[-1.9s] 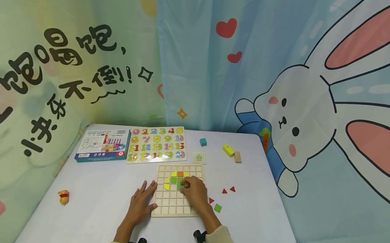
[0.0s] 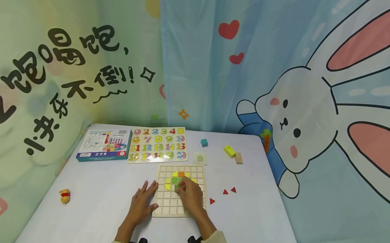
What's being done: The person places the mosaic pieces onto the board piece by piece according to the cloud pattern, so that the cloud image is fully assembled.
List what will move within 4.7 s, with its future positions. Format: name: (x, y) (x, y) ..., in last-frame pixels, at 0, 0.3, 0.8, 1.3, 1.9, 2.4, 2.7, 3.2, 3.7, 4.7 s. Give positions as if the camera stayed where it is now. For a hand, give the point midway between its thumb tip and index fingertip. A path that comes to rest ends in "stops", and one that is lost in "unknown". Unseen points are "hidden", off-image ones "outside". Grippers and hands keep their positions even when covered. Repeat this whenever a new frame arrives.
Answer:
red triangle mosaic tile: (212, 201) (212, 201) (212, 201) (212, 200) (212, 199) (195, 192) (182, 190) (179, 191) (176, 192) (173, 195)
right hand: (183, 185) (182, 184) (180, 185) (211, 194) (213, 197) (197, 191) (183, 190) (178, 189) (178, 193) (228, 189)

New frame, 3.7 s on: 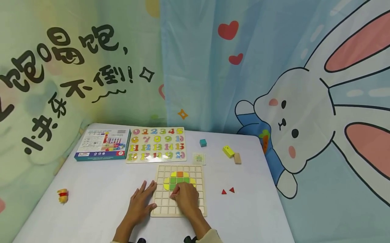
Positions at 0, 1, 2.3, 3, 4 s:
red triangle mosaic tile: (224, 192) (224, 191) hidden (180, 195) (180, 195)
red triangle mosaic tile: (232, 190) (232, 190) (232, 190) hidden (202, 190)
right hand: (177, 193) (227, 189) (184, 191) (225, 182) (205, 188)

